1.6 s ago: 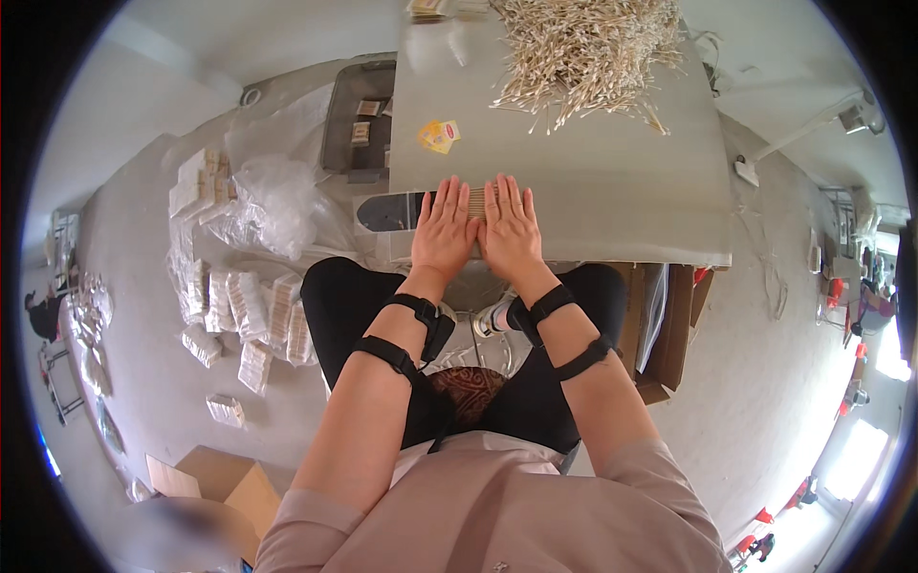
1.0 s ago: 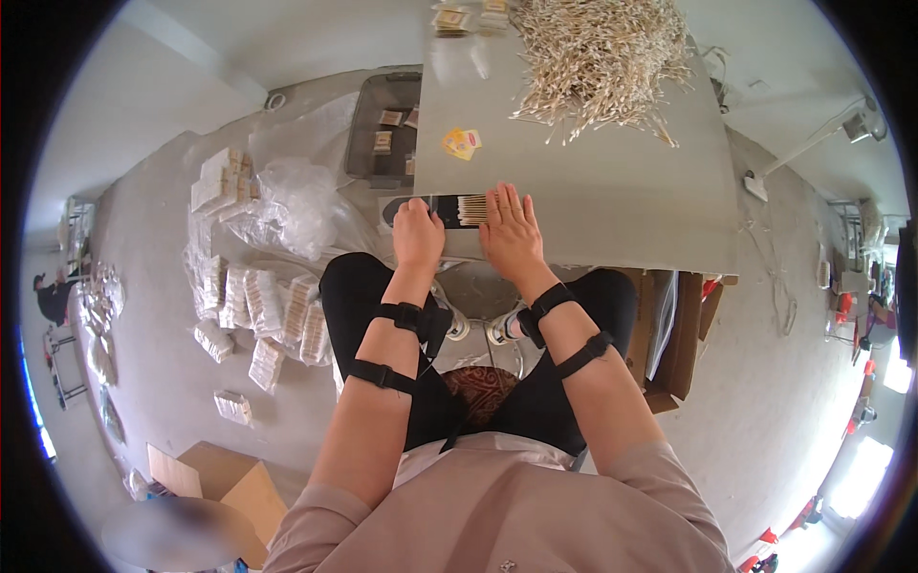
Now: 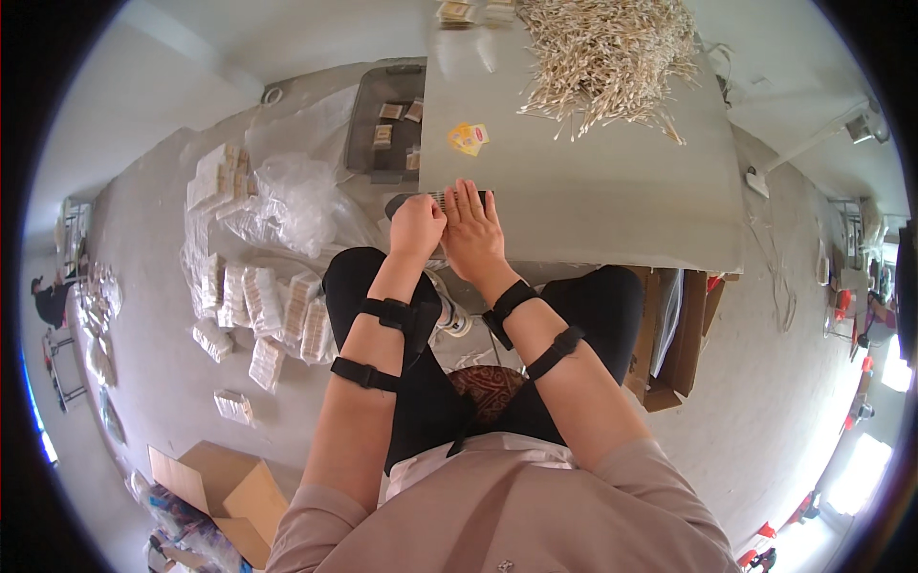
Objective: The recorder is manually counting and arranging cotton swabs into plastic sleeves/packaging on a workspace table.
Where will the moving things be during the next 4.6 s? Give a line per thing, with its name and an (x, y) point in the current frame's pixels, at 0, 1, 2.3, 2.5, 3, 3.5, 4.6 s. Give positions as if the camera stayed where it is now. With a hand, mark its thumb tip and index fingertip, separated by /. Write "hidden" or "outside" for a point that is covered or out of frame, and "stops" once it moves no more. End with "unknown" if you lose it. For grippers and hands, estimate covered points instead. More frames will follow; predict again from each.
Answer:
aligned bundle of cotton swabs: (450, 206) (432, 209) stops
yellow paper label: (466, 139) (466, 139) (466, 139) (466, 139) (467, 140) (475, 137) (448, 209)
left hand: (438, 211)/(431, 211) (386, 187)/(406, 167) (430, 198)/(419, 169) (434, 222)/(429, 189) (438, 206)/(435, 181) (417, 190)/(420, 172) (399, 184)/(422, 171)
right hand: (442, 225)/(451, 188) (445, 231)/(470, 188) (442, 229)/(466, 186) (447, 220)/(464, 182) (480, 141)/(487, 131) (483, 137)/(493, 126) (463, 206)/(469, 202)

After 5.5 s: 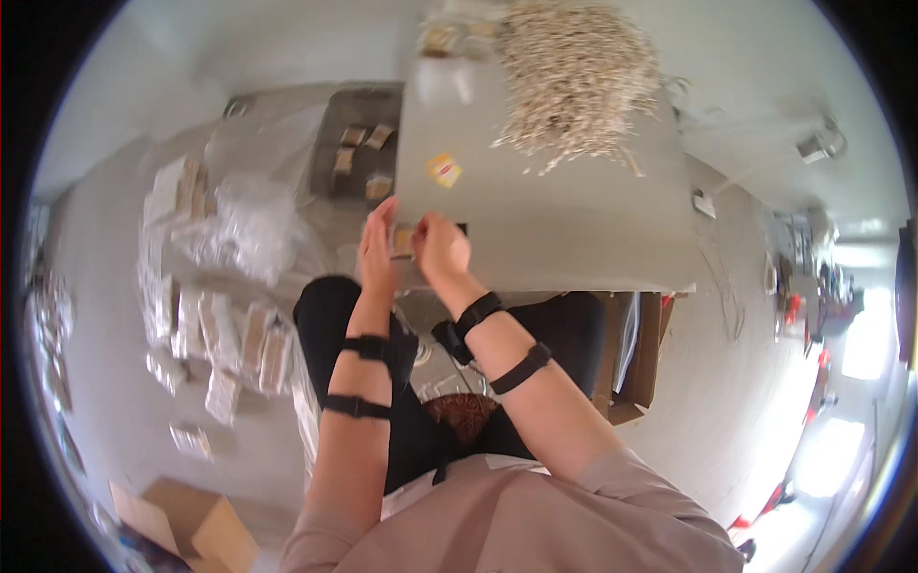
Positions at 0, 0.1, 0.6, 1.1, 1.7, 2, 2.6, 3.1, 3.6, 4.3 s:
small bunch of loose cotton swabs: hidden hidden hidden (573, 138) (542, 180) (524, 196) (524, 196) (510, 224) (506, 233) (492, 240)
left hand: (370, 217)/(390, 202) (375, 219)/(389, 203) (503, 245)/(504, 215) (490, 258)/(491, 227) (496, 253)/(494, 223) (501, 253)/(501, 223) (498, 251)/(496, 221) (484, 233)/(484, 209) (474, 232)/(472, 228) (468, 249)/(466, 244)
right hand: (418, 236)/(424, 230) (425, 234)/(430, 229) (565, 194)/(582, 174) (560, 157)/(570, 128) (527, 200)/(526, 182) (552, 182)/(561, 157) (537, 174)/(546, 161) (543, 222)/(550, 207) (527, 249)/(530, 249) (510, 242)/(511, 237)

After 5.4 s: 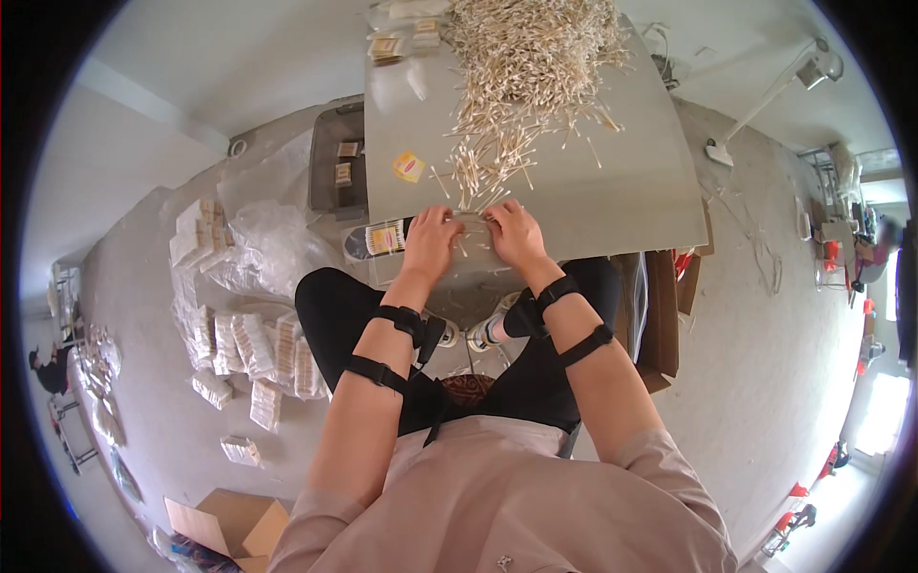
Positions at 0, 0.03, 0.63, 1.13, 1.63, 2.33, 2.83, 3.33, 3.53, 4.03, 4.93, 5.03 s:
left hand: (454, 235)/(456, 228) (454, 235)/(457, 228) (453, 234)/(453, 230) (453, 231)/(450, 230) (453, 224)/(452, 222) (461, 216)/(460, 213) (451, 232)/(449, 230) (455, 220)/(449, 217) (456, 214)/(450, 211) (453, 224)/(448, 223) (446, 216)/(440, 216) (445, 217)/(438, 216)
right hand: (492, 222)/(490, 216) (492, 223)/(489, 217) (500, 228)/(496, 226) (504, 232)/(497, 228) (518, 219)/(514, 216) (515, 221)/(516, 219) (503, 219)/(504, 218) (483, 224)/(482, 222) (486, 217)/(482, 213) (494, 214)/(488, 210) (478, 217)/(469, 211) (480, 214)/(472, 208)

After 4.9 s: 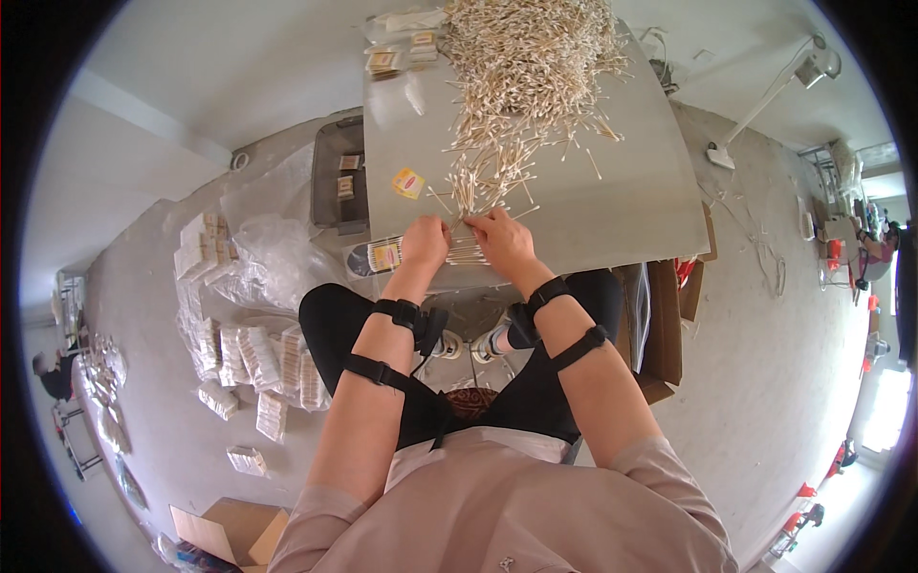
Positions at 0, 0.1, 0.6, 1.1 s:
right hand: (477, 232)/(468, 226) (479, 228)/(471, 223) (477, 234)/(459, 216) (494, 217)/(483, 196)

